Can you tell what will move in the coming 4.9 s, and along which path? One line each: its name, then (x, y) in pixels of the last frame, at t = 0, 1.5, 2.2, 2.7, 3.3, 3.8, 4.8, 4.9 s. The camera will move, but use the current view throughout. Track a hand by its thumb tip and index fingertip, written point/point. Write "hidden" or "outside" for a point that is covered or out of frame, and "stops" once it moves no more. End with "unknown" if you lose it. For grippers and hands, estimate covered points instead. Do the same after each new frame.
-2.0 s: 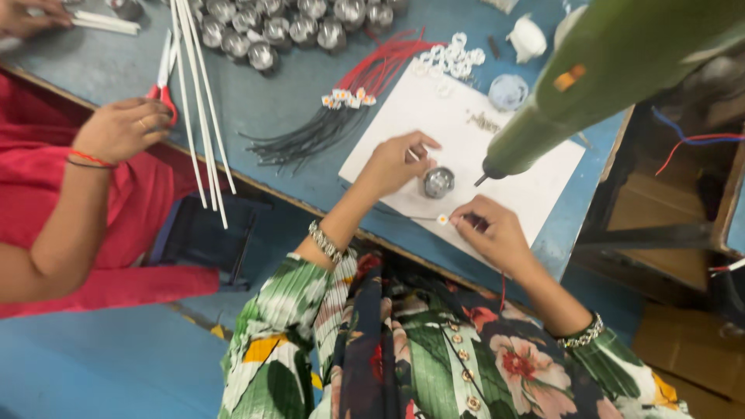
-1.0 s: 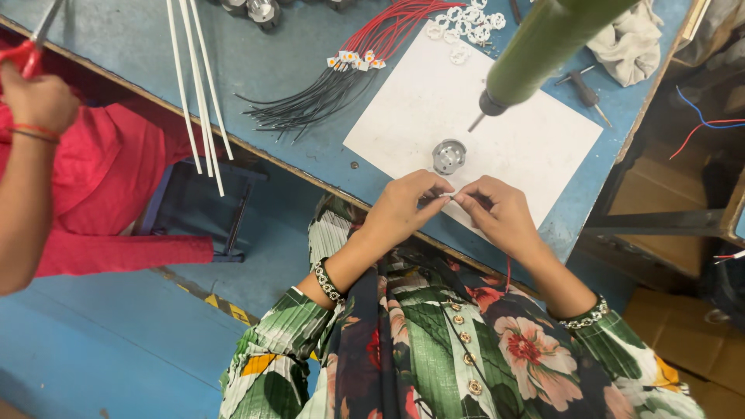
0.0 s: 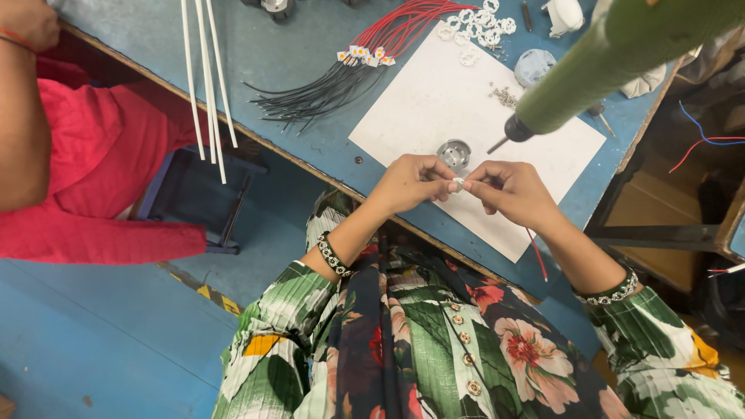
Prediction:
LED chip with red and black wires: (458, 184) (460, 193) (468, 199) (462, 216) stops
white plastic retaining ring: (458, 184) (460, 193) (468, 199) (462, 216) stops
thin paste applicator stick: (561, 78) (561, 78) hidden hidden (582, 45) (576, 58) hidden hidden
left hand: (454, 187)/(452, 183) (442, 205)/(452, 185) (455, 205)/(460, 196) (450, 219)/(451, 211) (446, 218)/(447, 210) (444, 218)/(447, 210) stops
right hand: (466, 186)/(469, 193) (470, 193)/(469, 200) (504, 174)/(491, 180) (574, 67)/(587, 46) (567, 58)/(569, 56) (575, 64)/(568, 67) (587, 63)/(596, 49) (607, 53)/(611, 41)

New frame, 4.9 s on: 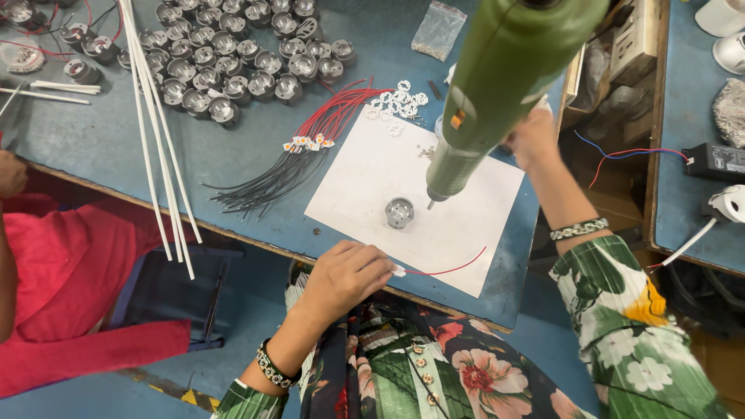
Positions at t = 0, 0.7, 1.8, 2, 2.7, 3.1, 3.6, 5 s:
thin paste applicator stick: hidden (424, 257) (419, 268) (419, 269) (423, 272) (419, 272) (446, 253) (460, 138)
left hand: (389, 275)/(389, 267) (398, 265)/(397, 256) (402, 267)/(397, 264) (403, 268)/(398, 265) (401, 273)/(395, 273) (402, 273)/(396, 276) (400, 273)/(393, 274) (394, 262)/(388, 258)
right hand: (499, 112)/(500, 102) (460, 256)/(457, 249) (458, 266)/(452, 264) (462, 265)/(451, 267) (467, 267)/(456, 266) (462, 266)/(448, 267) (490, 245)/(485, 249) (481, 206)/(469, 197)

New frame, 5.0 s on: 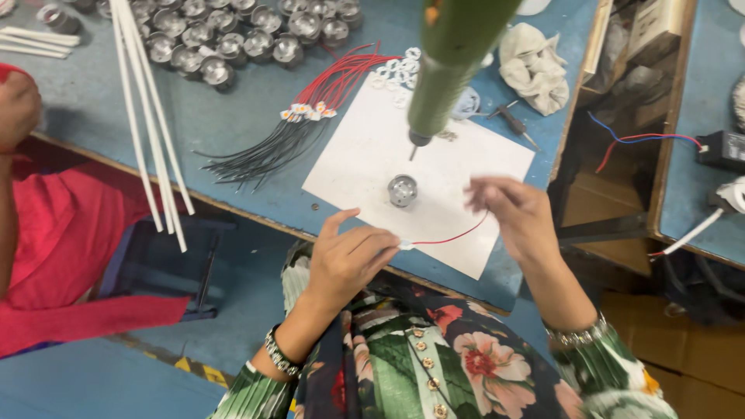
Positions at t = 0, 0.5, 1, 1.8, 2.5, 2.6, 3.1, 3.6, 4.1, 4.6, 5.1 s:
LED chip with red and black wires: (405, 246) (407, 244) (408, 244) (420, 262) (404, 198) (402, 189) (405, 186) (412, 186) (415, 181) (420, 186) hidden
white plastic retaining ring: (405, 246) (407, 244) (408, 244) (420, 263) (404, 198) (402, 189) (405, 186) hidden hidden hidden hidden
left hand: (396, 247)/(391, 242) (396, 245)/(390, 239) (400, 248)/(389, 241) (407, 265)/(402, 247) (396, 199)/(372, 176) (395, 190)/(380, 173) (398, 180)/(400, 178) (408, 174)/(407, 172) (412, 172)/(414, 169) (422, 176)/(418, 172) (418, 182)/(418, 176)
right hand: (488, 192)/(476, 183) (419, 246)/(422, 237) (422, 246)/(423, 241) (432, 259)/(439, 257) (418, 200)/(423, 199) (417, 191)/(422, 191) (412, 185)/(422, 183) (416, 187)/(418, 183) (425, 185)/(430, 182) (424, 190)/(424, 187) (425, 197)/(434, 189)

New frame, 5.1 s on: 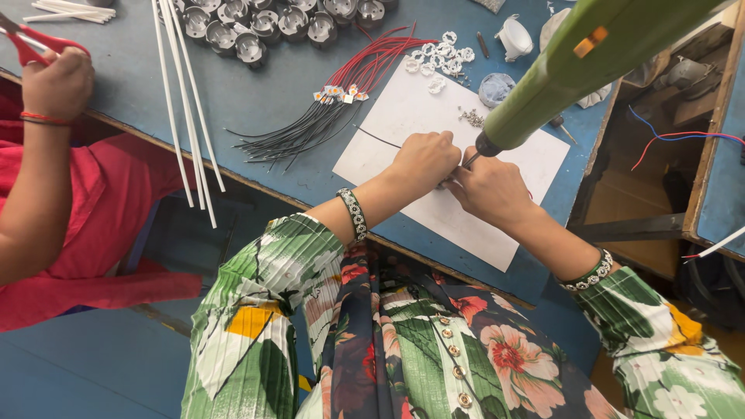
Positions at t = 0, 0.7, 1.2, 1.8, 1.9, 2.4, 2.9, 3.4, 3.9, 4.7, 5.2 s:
left hand: (441, 169)/(441, 163) (443, 166)/(444, 165) (443, 162)/(443, 159) (441, 163)/(446, 156) (443, 164)/(447, 157) (445, 162)/(446, 158) (443, 162)/(445, 159) (443, 159)/(451, 143) (443, 165)/(443, 160) (434, 173)/(433, 172) (440, 169)/(442, 164)
right hand: (448, 185)/(459, 178) (461, 170)/(467, 163) (461, 169)/(468, 159) (457, 159)/(464, 151) (459, 161)/(465, 151) (460, 167)/(457, 148) (462, 155)/(457, 146) (456, 153)/(460, 142) (459, 166)/(459, 152) (466, 168)/(459, 158) (462, 173)/(459, 160)

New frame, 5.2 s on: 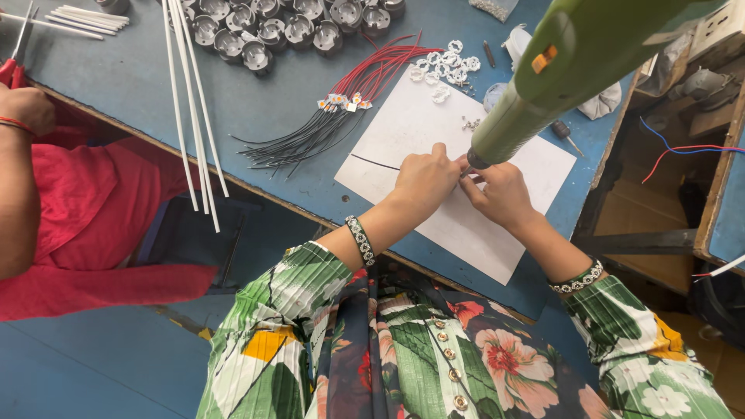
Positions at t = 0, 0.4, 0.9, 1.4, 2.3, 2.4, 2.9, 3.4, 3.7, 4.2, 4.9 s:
LED chip with red and black wires: hidden hidden hidden hidden hidden hidden hidden (461, 175) (454, 174) (440, 177) (438, 174)
off-white cloth rag: (601, 100) (601, 100) (601, 100) (601, 100) (601, 100) (601, 100) (601, 100) (601, 100) (601, 100) (601, 100) (656, 77)
left hand: (441, 175)/(443, 170) (444, 176)/(443, 173) (444, 177)/(444, 172) (446, 172)/(446, 171) (442, 170)/(442, 167) (442, 170)/(442, 167) (447, 172)/(450, 166) (448, 180)/(450, 161) (436, 172)/(434, 167) (438, 162)/(433, 153) (470, 229)/(488, 221)
right hand: (463, 179)/(459, 166) (459, 173)/(458, 168) (461, 170)/(458, 168) (461, 174)/(456, 172) (460, 167)/(467, 165) (460, 165)/(469, 164) (468, 172)/(464, 172) (455, 190)/(458, 160) (443, 194)/(447, 153) (447, 209)/(456, 159) (706, 78)/(706, 76)

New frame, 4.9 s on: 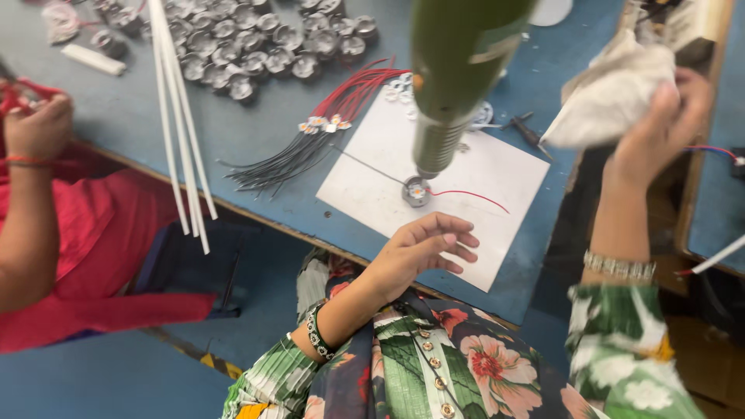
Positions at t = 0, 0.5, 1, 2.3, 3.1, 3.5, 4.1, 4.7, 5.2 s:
LED chip with red and black wires: (417, 191) (417, 191) (417, 191) (431, 207) (433, 204) (427, 205) (410, 222) stops
round metal housing: (417, 192) (417, 192) (417, 192) (430, 209) (433, 207) (425, 208) (411, 224) stops
white plastic retaining ring: (417, 191) (417, 191) (417, 191) hidden hidden hidden (410, 222) stops
off-white cloth rag: (608, 93) (539, 255) (620, 135) (494, 92) stops
left hand: (449, 240)/(467, 232) (529, 278)/(539, 279) (415, 239)/(421, 206) (407, 211)/(427, 211) (407, 206)/(421, 212) (405, 222)/(417, 209) (396, 247)/(410, 229) (399, 236)/(405, 235) (399, 235)/(407, 220)
right hand: (658, 92)/(659, 90) (582, 251)/(569, 243) (691, 93)/(692, 87) (420, 227)/(425, 189) (418, 226)/(422, 188) (421, 229)/(423, 189) (420, 243)/(408, 208) (419, 241)/(408, 212) (417, 245)/(405, 200)

